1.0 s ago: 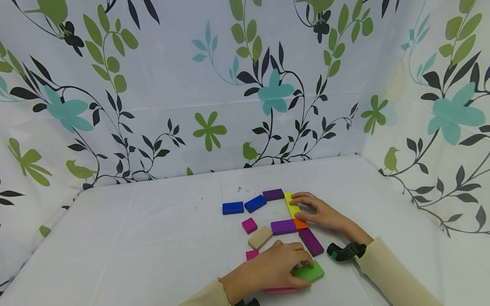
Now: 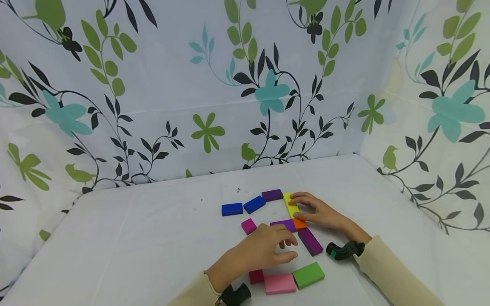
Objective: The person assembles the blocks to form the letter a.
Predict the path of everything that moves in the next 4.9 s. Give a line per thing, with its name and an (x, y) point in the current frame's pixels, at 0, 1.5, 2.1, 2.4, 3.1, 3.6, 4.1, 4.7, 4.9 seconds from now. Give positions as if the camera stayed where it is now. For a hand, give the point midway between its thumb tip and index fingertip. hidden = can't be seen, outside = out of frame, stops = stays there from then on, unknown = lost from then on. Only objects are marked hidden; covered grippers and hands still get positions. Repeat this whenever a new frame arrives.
small magenta square block: (249, 226) (249, 226) (249, 225) (249, 224) (257, 220) (267, 222) (279, 225) (296, 234) (299, 237)
left hand: (293, 252) (250, 221) (249, 227) (249, 225) (255, 222) (267, 224) (279, 226) (296, 235) (298, 238)

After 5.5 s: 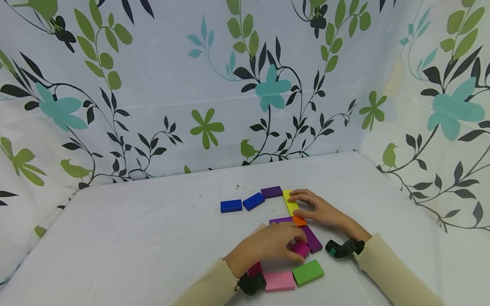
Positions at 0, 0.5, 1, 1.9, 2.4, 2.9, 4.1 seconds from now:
green rectangular block: (308, 273) (308, 273) (311, 277) (313, 283) stops
small magenta square block: (302, 250) (301, 254) (306, 258) (316, 265) stops
left hand: (300, 252) (296, 254) (300, 258) (310, 263) (311, 262) (298, 262) (291, 280)

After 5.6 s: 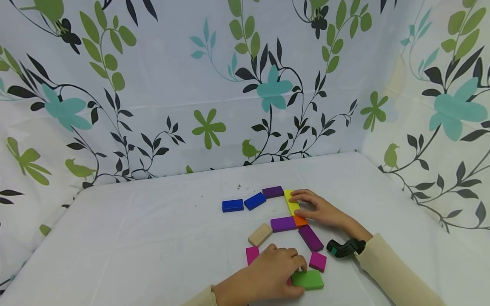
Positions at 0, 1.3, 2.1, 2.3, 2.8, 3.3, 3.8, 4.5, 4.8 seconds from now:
left hand: (300, 281) (279, 284) (246, 238) (242, 231) (234, 214) (229, 210) stops

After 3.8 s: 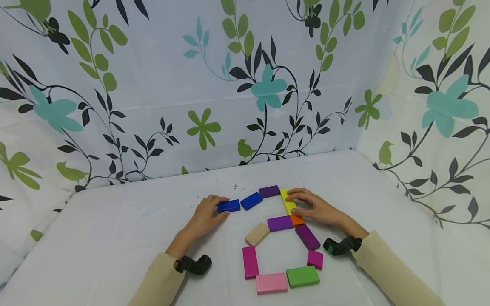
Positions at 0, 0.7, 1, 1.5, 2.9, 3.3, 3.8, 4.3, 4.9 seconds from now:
blue rectangular block: (229, 206) (226, 207) (228, 207) (238, 208) (273, 224) (286, 232) (302, 243) (316, 257) (332, 266)
left hand: (225, 206) (222, 207) (224, 207) (235, 209) (269, 225) (280, 231) (296, 242) (310, 255) (325, 265)

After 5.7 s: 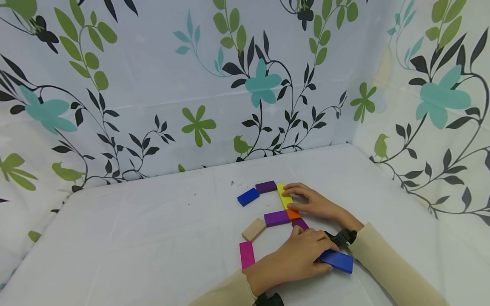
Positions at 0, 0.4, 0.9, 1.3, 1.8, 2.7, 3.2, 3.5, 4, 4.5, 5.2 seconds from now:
left hand: (330, 259) (330, 261) (329, 263) (324, 255) (307, 239) (304, 240) (290, 246) (274, 254) (268, 273) (269, 277) (268, 269)

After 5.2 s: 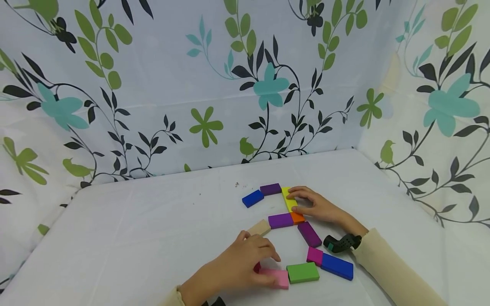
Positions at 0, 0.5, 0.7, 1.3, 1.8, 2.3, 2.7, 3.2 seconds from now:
left hand: (273, 270) (258, 251) (258, 251) (275, 253) (294, 255) (302, 256) (302, 257) (297, 256)

